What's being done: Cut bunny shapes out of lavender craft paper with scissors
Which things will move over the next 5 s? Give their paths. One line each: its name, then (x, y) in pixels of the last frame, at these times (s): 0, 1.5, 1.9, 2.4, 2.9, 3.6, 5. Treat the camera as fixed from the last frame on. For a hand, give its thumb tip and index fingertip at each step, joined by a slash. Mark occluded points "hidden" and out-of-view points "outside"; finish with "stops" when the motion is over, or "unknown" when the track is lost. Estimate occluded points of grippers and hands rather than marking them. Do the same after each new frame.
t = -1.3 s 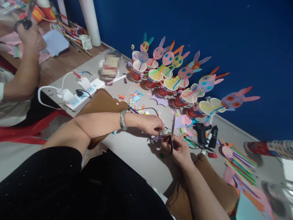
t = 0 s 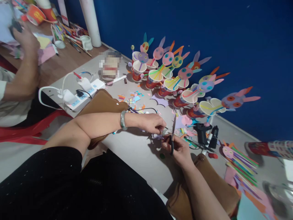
black-handled scissors: (173, 135) (171, 135) (175, 134) (174, 134) (180, 134) (188, 134) (187, 136)
scalloped lavender paper piece: (159, 137) (159, 138) (160, 136) (160, 136) (164, 135) (170, 129) (170, 131)
left hand: (157, 132)/(158, 134) (157, 133)/(157, 134) (160, 132)/(162, 133) (158, 129)/(161, 132) (159, 132)/(165, 133) (170, 121)/(165, 124) (166, 130)/(166, 129)
right hand: (160, 145)/(168, 147) (159, 145)/(169, 147) (161, 142)/(169, 145) (161, 143)/(169, 145) (164, 141)/(172, 143) (170, 137)/(176, 141) (169, 139)/(176, 142)

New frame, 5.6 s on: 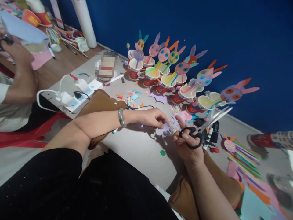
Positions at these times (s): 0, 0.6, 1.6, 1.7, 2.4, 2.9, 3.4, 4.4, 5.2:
black-handled scissors: (202, 128) (192, 127) (196, 125) (197, 125) (202, 127) (199, 127) (204, 128) (190, 127) (174, 130)
scalloped lavender paper piece: (168, 129) (165, 126) (166, 100) (165, 98) (167, 100) (172, 124) (187, 127) (174, 130) (166, 132)
yellow glue stick: hidden (147, 120) (147, 120) (147, 120) (147, 120) (147, 120) (147, 120) (147, 120) (141, 110)
left hand: (162, 128)/(167, 129) (162, 124)/(166, 124) (163, 100)/(157, 95) (161, 93)/(154, 91) (162, 101)/(158, 97) (173, 127)/(172, 122) (171, 122)/(169, 119) (145, 109)/(151, 105) (143, 106)/(147, 104)
right hand: (180, 131)/(183, 138) (179, 130)/(181, 135) (180, 127)/(185, 133) (180, 127)/(185, 133) (182, 125)/(179, 127) (178, 128)/(176, 128) (183, 126)/(182, 130) (171, 131)/(173, 133) (160, 138)/(163, 138)

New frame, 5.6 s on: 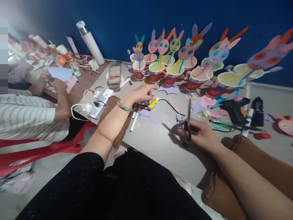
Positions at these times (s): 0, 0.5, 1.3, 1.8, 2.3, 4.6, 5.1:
black-handled scissors: (189, 120) (187, 120) (185, 120) (184, 120) (184, 120) (178, 123) (172, 127)
scalloped lavender paper piece: (181, 123) (181, 124) (182, 127) (182, 127) (182, 126) (188, 120) (193, 121)
yellow glue stick: (153, 104) (165, 107) stops
white marker with teal tip: (134, 123) (134, 123) (134, 123) (132, 123) (128, 124) (137, 126) (137, 126)
left hand: (150, 97)/(157, 90) (138, 111)/(147, 98) (134, 115)/(137, 111) (131, 112)/(134, 114) (132, 110)/(131, 115) (142, 114)/(140, 114) (145, 117)/(141, 114)

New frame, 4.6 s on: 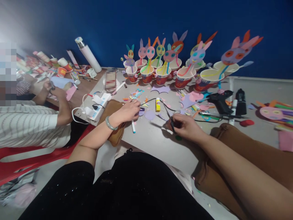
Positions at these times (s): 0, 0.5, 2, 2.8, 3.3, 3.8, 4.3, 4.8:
black-handled scissors: (169, 118) (164, 122) (156, 141) (206, 98) (197, 108) (195, 107) (212, 97) (199, 103)
scalloped lavender paper piece: (176, 114) (180, 113) (180, 113) (195, 116) (196, 117) (192, 116) stops
left hand: (137, 113)/(136, 113) (141, 116)/(137, 113) (149, 113)/(148, 115) (146, 112)/(147, 115) (146, 103)/(150, 105) (147, 88)/(148, 86) (151, 97)/(154, 95) (156, 112)/(156, 109)
right hand: (166, 124)/(174, 128) (166, 129)/(174, 131) (165, 144)/(166, 142) (205, 108)/(214, 112) (198, 114)/(204, 114) (197, 115)/(205, 114) (197, 108)/(209, 108) (199, 111)/(206, 112)

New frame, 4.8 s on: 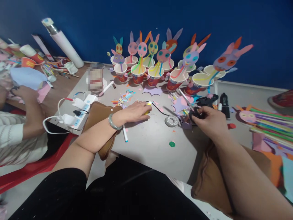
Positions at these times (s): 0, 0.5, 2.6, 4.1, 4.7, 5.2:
black-handled scissors: (190, 108) (185, 114) (210, 104) (209, 103) stops
scalloped lavender paper piece: (185, 120) (185, 123) (184, 104) stops
yellow glue stick: (148, 108) (148, 100) (161, 119) stops
lavender paper oval: (139, 120) (139, 120) (139, 120) (144, 112) (149, 106) (149, 106)
left hand: (149, 116)/(148, 113) (143, 103)/(143, 100) (130, 118)/(133, 116) (128, 114)/(134, 114) (136, 115)/(132, 113) (136, 110)/(138, 109)
right hand: (191, 116)/(197, 116) (187, 120)/(192, 118) (192, 111)/(205, 113) stops

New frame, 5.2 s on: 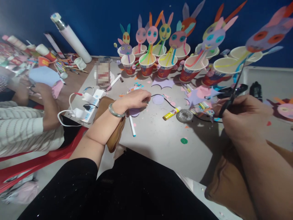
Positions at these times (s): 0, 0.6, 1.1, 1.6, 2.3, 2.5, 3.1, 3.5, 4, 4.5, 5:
black-handled scissors: (233, 94) (225, 94) (222, 93) (221, 94) stops
lavender paper oval: (158, 100) (158, 100) (158, 100) (158, 100) (158, 100) (158, 100) (158, 100) (159, 100) (147, 108) (146, 109) (145, 109)
left hand: (145, 104)/(147, 103) (145, 90)/(147, 86) (148, 81)/(148, 80) (149, 89)/(151, 89) (140, 122)/(138, 123) (139, 122)/(138, 124) (145, 109)/(146, 109) (153, 104)/(154, 102) (143, 106)/(144, 107) (143, 106)/(144, 106) (147, 107)/(149, 106)
right hand: (207, 104)/(226, 106) (210, 105)/(223, 107) (213, 106)/(224, 108) (214, 106)/(224, 108) (213, 105)/(222, 106) (213, 106)/(222, 106) (212, 106)/(222, 107) (211, 107)/(221, 108) (209, 107)/(219, 108) (208, 107)/(220, 107) (211, 107)/(220, 108)

